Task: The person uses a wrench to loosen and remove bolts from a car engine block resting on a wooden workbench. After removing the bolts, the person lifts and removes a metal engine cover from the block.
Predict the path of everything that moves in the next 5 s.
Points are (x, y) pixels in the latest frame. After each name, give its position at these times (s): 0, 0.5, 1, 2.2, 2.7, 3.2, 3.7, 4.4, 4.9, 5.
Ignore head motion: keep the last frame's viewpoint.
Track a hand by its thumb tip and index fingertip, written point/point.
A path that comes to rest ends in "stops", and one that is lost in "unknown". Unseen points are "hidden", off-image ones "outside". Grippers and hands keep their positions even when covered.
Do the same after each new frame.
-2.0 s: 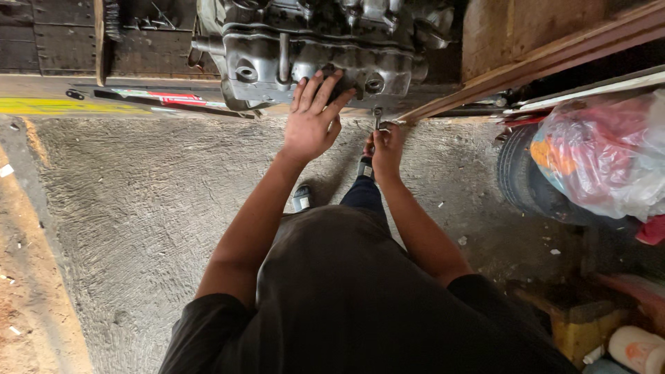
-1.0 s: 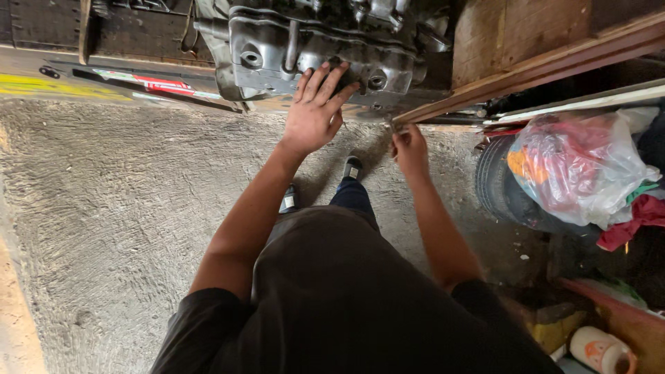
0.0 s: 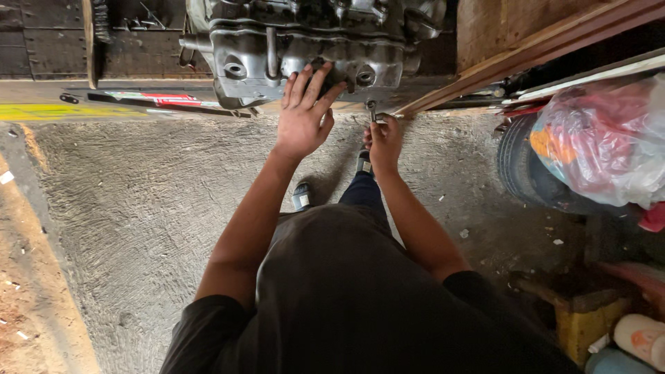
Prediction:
silver combination wrench: (373, 121) (388, 105) (399, 123) (375, 115) (385, 114) (369, 138) (362, 126) (361, 127) (387, 101) (380, 95)
right hand: (373, 124)/(376, 119) (396, 114)/(391, 106) (397, 126)/(397, 124) (373, 120)/(376, 119) (386, 119)/(390, 114) (369, 143)/(370, 138) (361, 131)/(363, 128) (360, 128)/(362, 127) (395, 113)/(392, 110) (388, 111)/(385, 104)

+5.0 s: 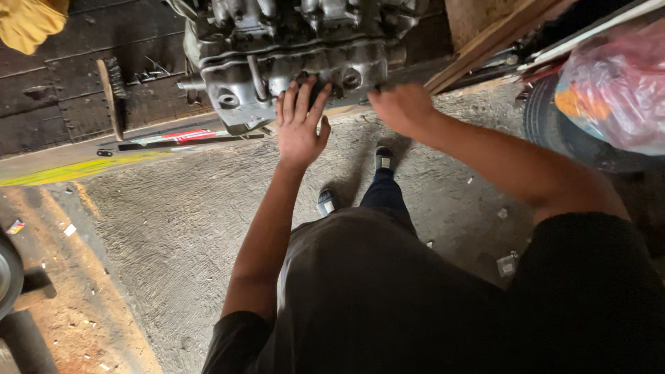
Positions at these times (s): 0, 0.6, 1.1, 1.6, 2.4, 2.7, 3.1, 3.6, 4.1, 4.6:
silver combination wrench: (375, 91) (374, 121) (367, 118) (381, 100) (368, 121) (365, 121) (375, 116) (374, 117) (372, 118) (381, 102)
right hand: (386, 105)/(382, 98) (377, 123)/(378, 122) (364, 121)/(366, 120) (392, 106)/(387, 99) (367, 126)/(370, 124) (365, 123)/(368, 119) (376, 121)/(378, 117) (374, 123)/(375, 119) (373, 124)/(375, 120) (387, 109)/(388, 107)

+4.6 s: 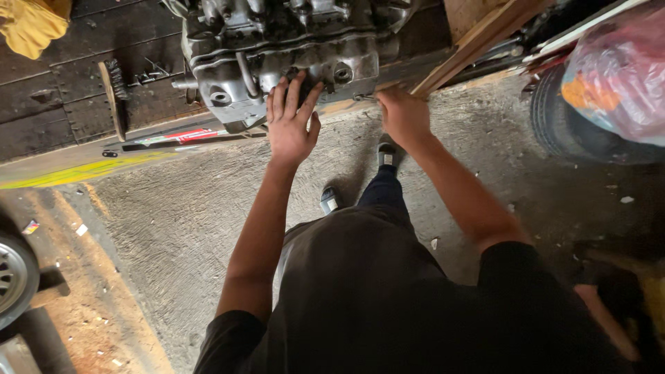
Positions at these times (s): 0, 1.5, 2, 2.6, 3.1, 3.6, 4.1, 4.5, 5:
silver combination wrench: (375, 97) (380, 97) (380, 121) (370, 118) (371, 117) (364, 118) (384, 103) (402, 123) (412, 146)
right hand: (381, 104)/(382, 101) (384, 107)/(384, 101) (381, 125)/(383, 124) (370, 126)/(373, 117) (373, 123)/(374, 116) (365, 125)/(365, 117) (389, 110)/(388, 100) (409, 115)/(406, 123) (414, 166)/(413, 166)

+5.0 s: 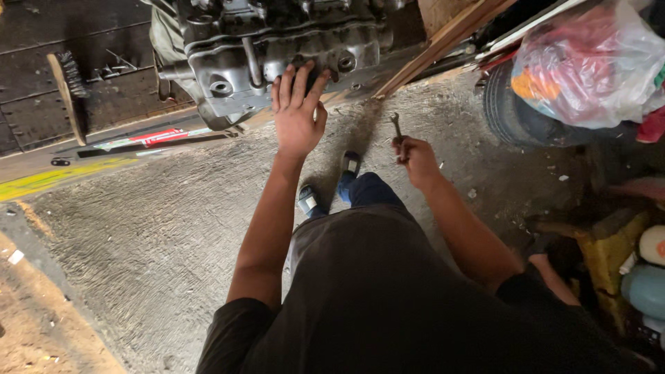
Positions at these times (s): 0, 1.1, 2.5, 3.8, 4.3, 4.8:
silver combination wrench: (399, 134) (364, 110) (372, 113) (371, 95) (366, 117) (364, 112)
left hand: (317, 104)/(325, 74) (319, 111)/(323, 72) (319, 112)/(321, 78) (316, 110)/(320, 73) (316, 117)/(318, 79) (318, 118)/(322, 81)
right hand: (402, 153)/(401, 152) (367, 116)/(370, 112) (376, 118)/(380, 115) (374, 99)/(375, 88) (369, 124)/(368, 115) (367, 119)/(366, 110)

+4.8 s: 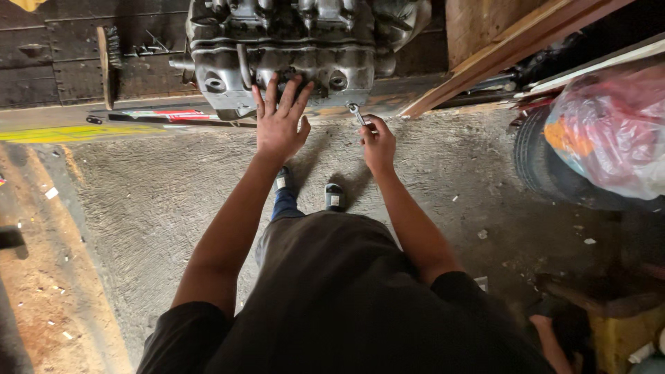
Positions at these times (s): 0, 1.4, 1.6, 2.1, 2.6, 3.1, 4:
silver combination wrench: (362, 121) (358, 120) (364, 112) (367, 123) (364, 119) (366, 117) (366, 108)
right hand: (363, 128)/(363, 119) (361, 129)/(363, 121) (371, 128)/(365, 116) (369, 129)/(371, 119) (365, 125)/(368, 115) (369, 121)/(371, 112) (372, 116)/(367, 109)

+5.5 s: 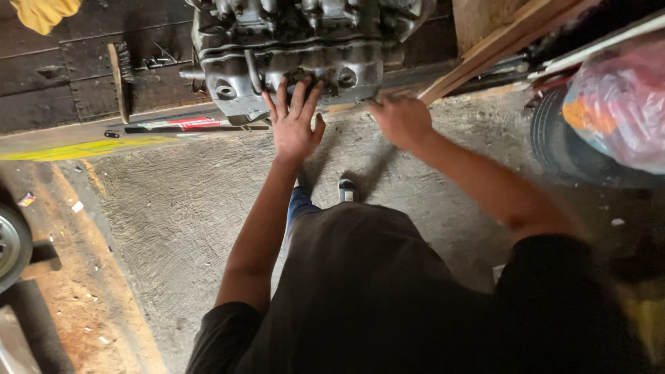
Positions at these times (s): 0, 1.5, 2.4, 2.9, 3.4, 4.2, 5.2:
silver combination wrench: (374, 101) (371, 108) (371, 118) (377, 101) (382, 116) (380, 105) (374, 118)
right hand: (382, 113)/(375, 101) (380, 121)/(377, 106) (372, 123)/(373, 117) (385, 105)/(379, 101) (383, 121)/(386, 112) (385, 108)/(383, 110) (374, 124)/(380, 117)

